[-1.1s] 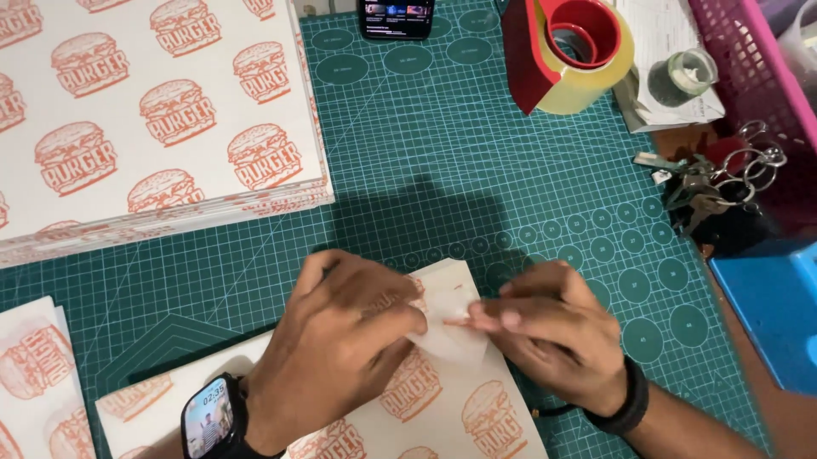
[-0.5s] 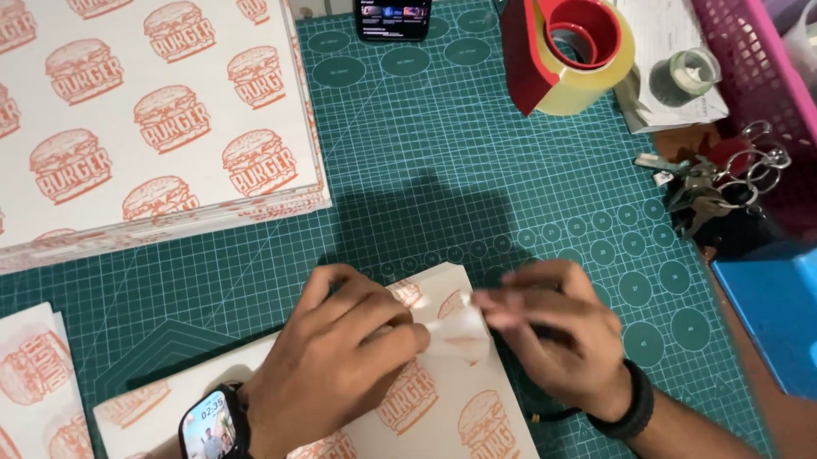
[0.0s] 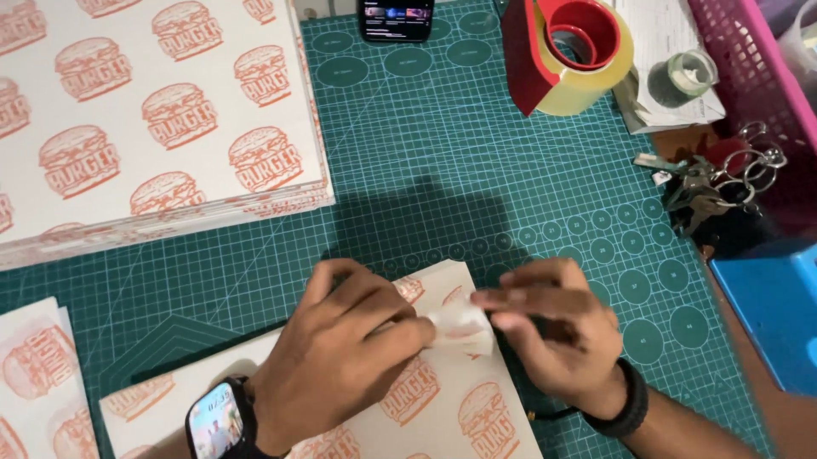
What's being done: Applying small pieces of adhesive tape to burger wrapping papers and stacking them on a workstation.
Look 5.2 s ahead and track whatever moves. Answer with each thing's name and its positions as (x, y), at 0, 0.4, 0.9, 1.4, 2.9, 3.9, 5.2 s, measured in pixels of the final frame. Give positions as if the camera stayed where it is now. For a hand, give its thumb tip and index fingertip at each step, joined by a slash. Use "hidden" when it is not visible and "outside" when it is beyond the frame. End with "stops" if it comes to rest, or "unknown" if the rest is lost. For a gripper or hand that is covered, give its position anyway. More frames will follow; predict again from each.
left hand: (419, 327)/(420, 336) (395, 354)/(410, 347) (382, 344)/(415, 351) (377, 340)/(413, 350) (386, 335)/(413, 351) (384, 335)/(413, 351) (392, 335)/(414, 333)
right hand: (496, 315)/(507, 296) (469, 322)/(488, 300) (471, 322)/(486, 305) (465, 310)/(477, 294) (480, 328)/(491, 313) (466, 331)/(487, 312) (467, 306)/(471, 281)

